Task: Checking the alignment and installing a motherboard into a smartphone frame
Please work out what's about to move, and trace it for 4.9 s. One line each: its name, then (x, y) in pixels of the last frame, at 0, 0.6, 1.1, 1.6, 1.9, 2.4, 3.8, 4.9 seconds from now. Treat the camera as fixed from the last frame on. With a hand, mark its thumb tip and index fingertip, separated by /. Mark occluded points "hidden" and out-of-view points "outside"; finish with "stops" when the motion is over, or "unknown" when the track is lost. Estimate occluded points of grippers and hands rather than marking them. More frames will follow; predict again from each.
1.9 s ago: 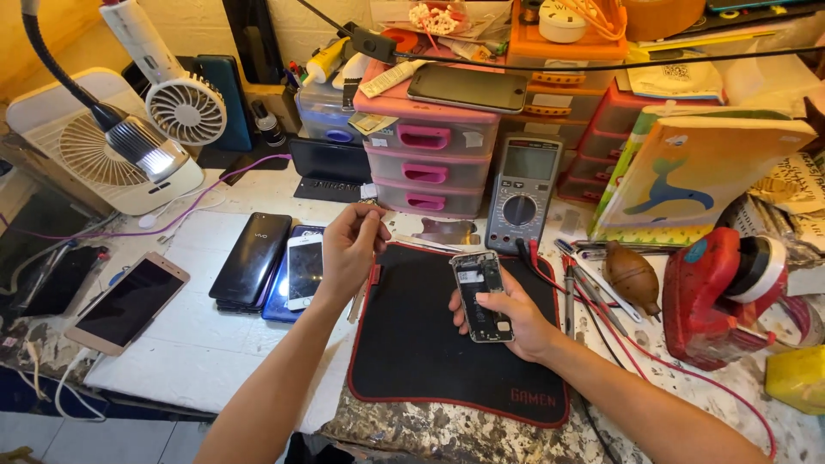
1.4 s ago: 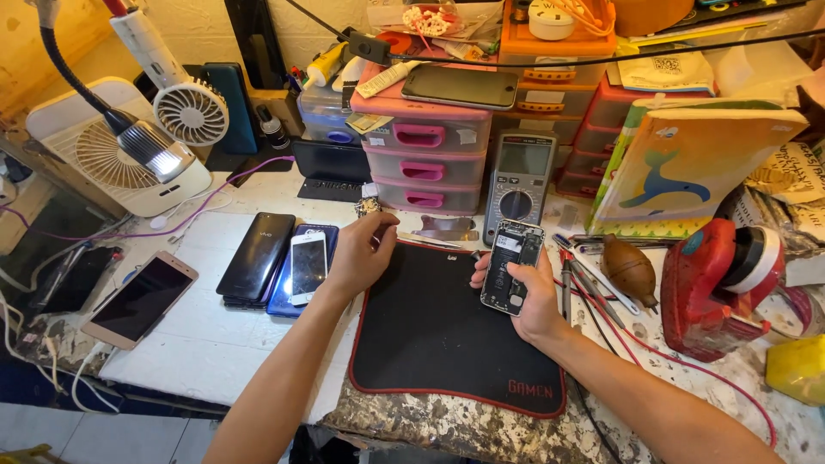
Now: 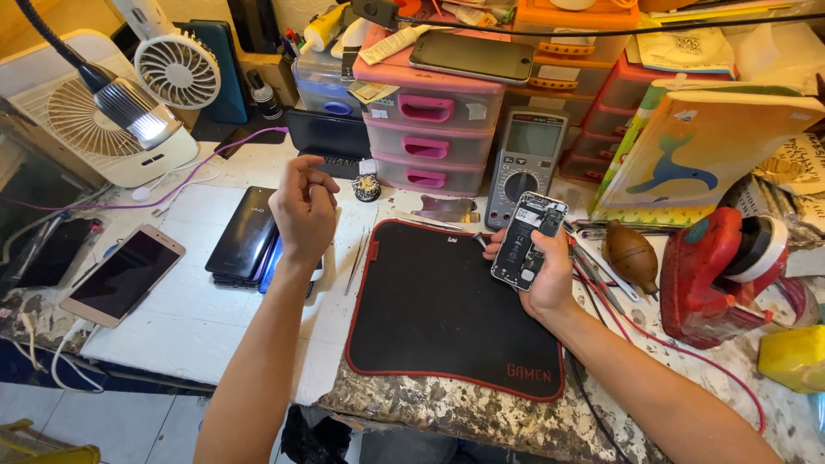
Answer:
opened smartphone frame with exposed internals: (527, 241) (523, 242) (521, 242) (501, 258) (480, 271) (443, 227) (446, 243) (445, 241)
left hand: (310, 188)/(324, 161) (319, 190)/(337, 172) (337, 196)/(359, 186) (416, 227)/(426, 222) (466, 271)/(470, 264) (427, 226)/(431, 213) (457, 268)/(446, 201) (459, 264)/(457, 235)
right hand: (534, 234)/(525, 219) (521, 239)/(520, 222) (525, 236)/(519, 222) (529, 238)/(487, 237) (503, 251)/(466, 252) (466, 271)/(459, 270) (448, 286)/(448, 286) (449, 289)/(448, 289)

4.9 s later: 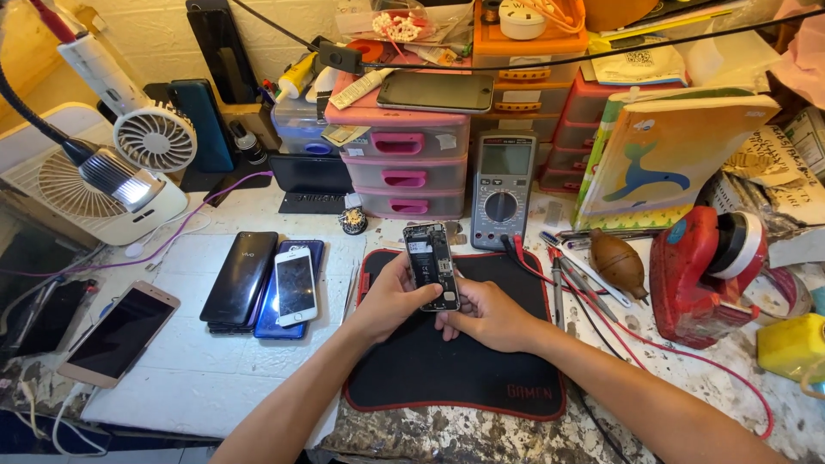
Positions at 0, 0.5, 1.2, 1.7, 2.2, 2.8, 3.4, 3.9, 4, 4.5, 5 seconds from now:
opened smartphone frame with exposed internals: (432, 267) (429, 267) (432, 266) (432, 267) (352, 218) (355, 221) (367, 222) (377, 225) stops
left hand: (447, 288)/(442, 260) (441, 285)/(437, 262) (434, 286)/(436, 261) (443, 286)/(439, 261) (367, 226)/(356, 208) (359, 227)/(348, 198) (367, 235)/(358, 201) (375, 241)/(367, 205) (376, 241)/(370, 206) (383, 243)/(372, 206) (384, 244)/(373, 207)
right hand: (441, 314)/(439, 314) (440, 316)/(435, 314) (443, 315)/(436, 309) (444, 317)/(435, 307) (442, 321)/(428, 315) (439, 274)/(445, 261) (460, 281)/(469, 270) (446, 265)/(447, 261) (442, 262)/(445, 260) (431, 282)/(437, 282) (423, 308)/(431, 311)

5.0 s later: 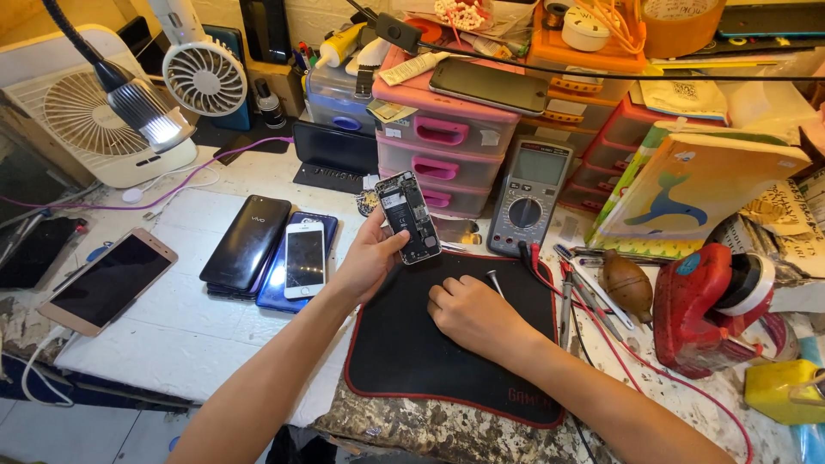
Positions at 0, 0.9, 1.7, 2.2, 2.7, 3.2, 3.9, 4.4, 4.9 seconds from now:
opened smartphone frame with exposed internals: (407, 217) (419, 229) (441, 256) (436, 248) (441, 245) (439, 244) (435, 252) (439, 245) (445, 240)
tiny silver metal bracket: hidden (464, 256) (451, 260) (448, 262) (446, 260) (444, 261) (445, 257) (448, 265) (445, 265)
left hand: (408, 233)/(400, 194) (423, 243)/(419, 204) (445, 267)/(450, 259) (438, 258)/(441, 253) (437, 261)/(437, 256) (441, 264)/(440, 257) (434, 257)/(436, 252) (440, 269)/(442, 262) (437, 263)/(438, 258)
right hand: (436, 303)/(443, 307) (468, 257)/(464, 260) (455, 264)/(449, 261) (458, 264)/(461, 231) (455, 264)/(453, 246) (453, 265)/(450, 244) (461, 259)/(450, 238) (456, 262)/(459, 228) (451, 266)/(456, 237)

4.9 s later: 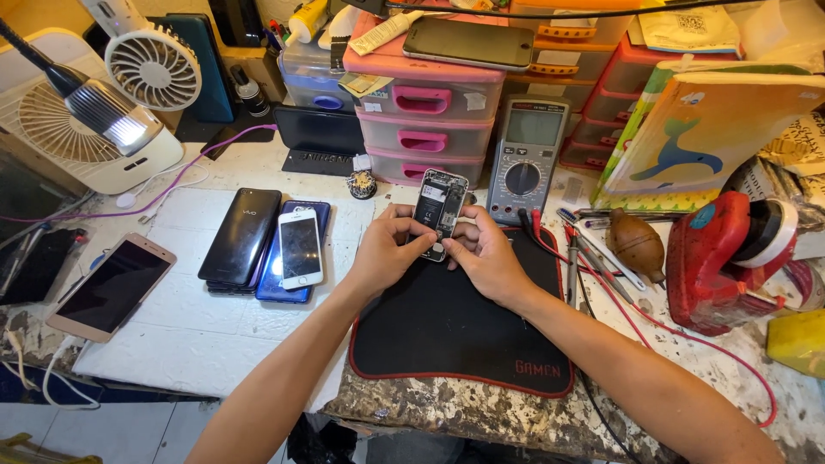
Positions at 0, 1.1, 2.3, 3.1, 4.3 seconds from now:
left hand: (430, 239)/(431, 234) (425, 230)/(425, 230) (418, 229)/(432, 229) (424, 242)/(435, 218) (435, 241)/(441, 225)

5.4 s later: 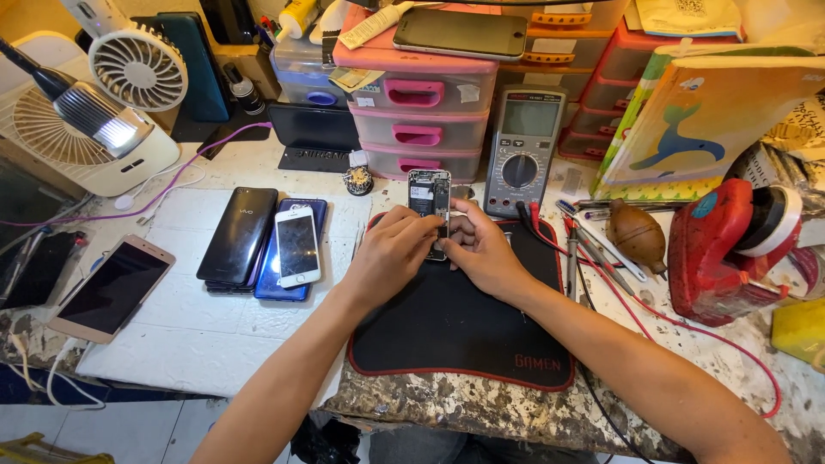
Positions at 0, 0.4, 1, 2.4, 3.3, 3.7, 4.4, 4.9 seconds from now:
opened smartphone frame with exposed internals: (429, 215) (428, 221) (430, 248) (429, 238) (429, 228) (430, 229) (428, 227) (426, 213)
tiny silver metal bracket: hidden (421, 216) (442, 233) (436, 233) (436, 230) stops
left hand: (431, 236)/(439, 225) (418, 221)/(419, 209) (435, 241)/(443, 227) (429, 237)/(432, 227) (430, 235)/(430, 226) (432, 236)/(430, 229) (426, 228)/(429, 223) (425, 226)/(429, 222)
right hand: (442, 244)/(444, 199) (444, 245)/(450, 193) (442, 242)/(433, 252) (438, 238)/(432, 242) (440, 231)/(434, 233) (439, 232)/(433, 233) (441, 247)/(430, 220) (432, 258)/(437, 205)

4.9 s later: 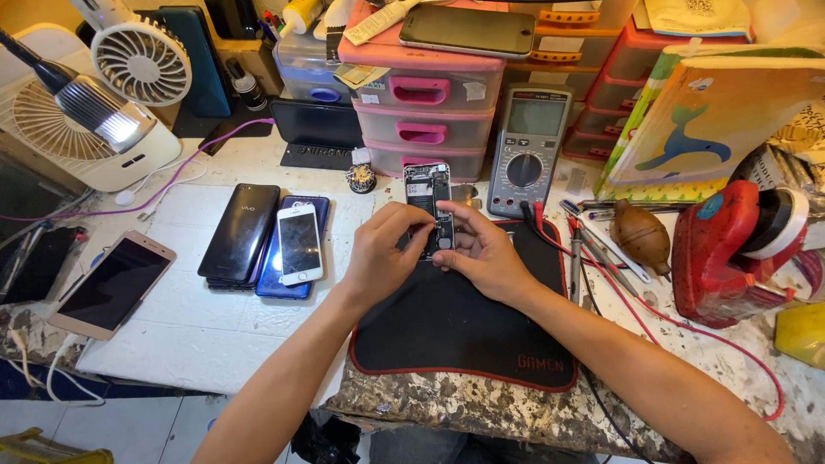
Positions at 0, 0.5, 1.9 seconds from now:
left hand: (428, 226)/(433, 221) (425, 226)/(428, 222) (438, 238)/(444, 236)

